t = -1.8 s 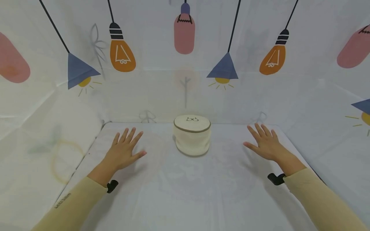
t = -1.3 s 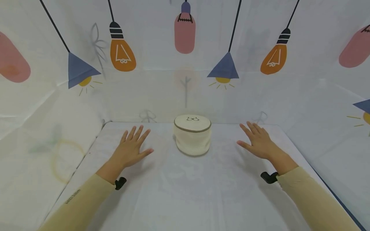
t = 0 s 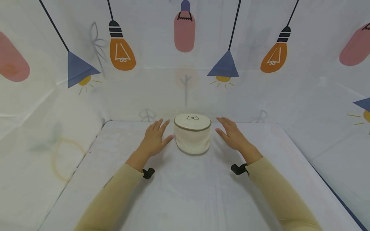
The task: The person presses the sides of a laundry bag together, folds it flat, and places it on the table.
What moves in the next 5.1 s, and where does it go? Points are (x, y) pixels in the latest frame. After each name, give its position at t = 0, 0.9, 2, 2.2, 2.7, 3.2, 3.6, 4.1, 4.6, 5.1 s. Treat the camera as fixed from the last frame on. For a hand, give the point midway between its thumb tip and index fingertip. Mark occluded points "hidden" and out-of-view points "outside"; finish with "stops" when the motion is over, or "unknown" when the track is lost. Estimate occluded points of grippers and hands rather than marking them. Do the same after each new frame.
left hand: (171, 128) (177, 118) (180, 118) (181, 118) (181, 118) (181, 118) (181, 119) (183, 122) (185, 124) (186, 126)
right hand: (218, 124) (210, 118) (207, 118) (206, 118) (204, 118) (204, 117) (205, 118) stops

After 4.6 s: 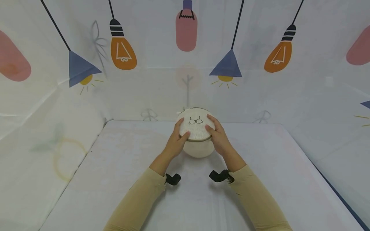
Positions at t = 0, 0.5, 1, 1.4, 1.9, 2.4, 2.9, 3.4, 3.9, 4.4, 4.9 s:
left hand: (186, 124) (187, 126) (185, 126) (181, 127) (180, 127) (181, 128) (187, 130) (184, 131) (178, 123) (180, 126) (182, 129)
right hand: (208, 120) (207, 120) (206, 122) (203, 124) (201, 125) (202, 125) (206, 123) stops

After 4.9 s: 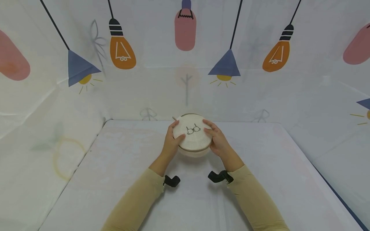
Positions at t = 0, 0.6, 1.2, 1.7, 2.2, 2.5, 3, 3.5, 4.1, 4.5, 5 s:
cream cylindrical mesh laundry bag: (193, 135) (188, 131) (186, 128) (191, 130) (191, 130) (193, 131) (191, 132) (190, 133) stops
left hand: (181, 128) (176, 126) (174, 124) (180, 128) (180, 128) (181, 129) (177, 127) (173, 125) (179, 127) stops

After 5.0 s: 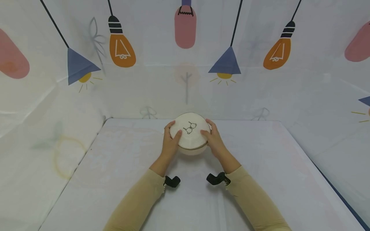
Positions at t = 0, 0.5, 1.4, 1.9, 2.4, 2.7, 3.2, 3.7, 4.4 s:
left hand: (178, 125) (180, 128) (181, 128) (182, 129) (185, 130) (185, 130) (180, 129) (180, 129) (183, 131)

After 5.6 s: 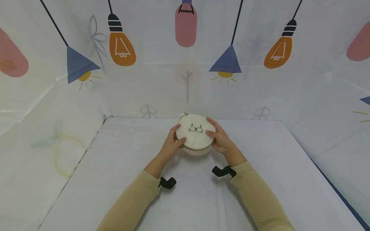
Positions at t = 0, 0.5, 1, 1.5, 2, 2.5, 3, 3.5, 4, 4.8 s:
left hand: (183, 131) (183, 129) (181, 129) (182, 130) (183, 130) (184, 132) (185, 133) (185, 134) (186, 135) (188, 139)
right hand: (207, 125) (204, 126) (202, 127) (203, 128) (204, 129) (204, 131) (204, 131) (206, 132) (208, 132) (202, 139)

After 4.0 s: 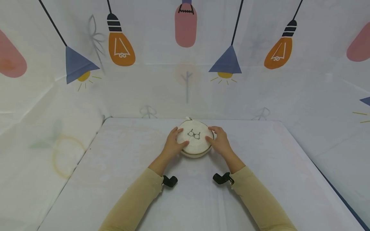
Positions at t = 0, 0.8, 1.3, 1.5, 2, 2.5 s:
left hand: (186, 136) (187, 140) (187, 144) stops
right hand: (208, 133) (202, 140) (202, 145) stops

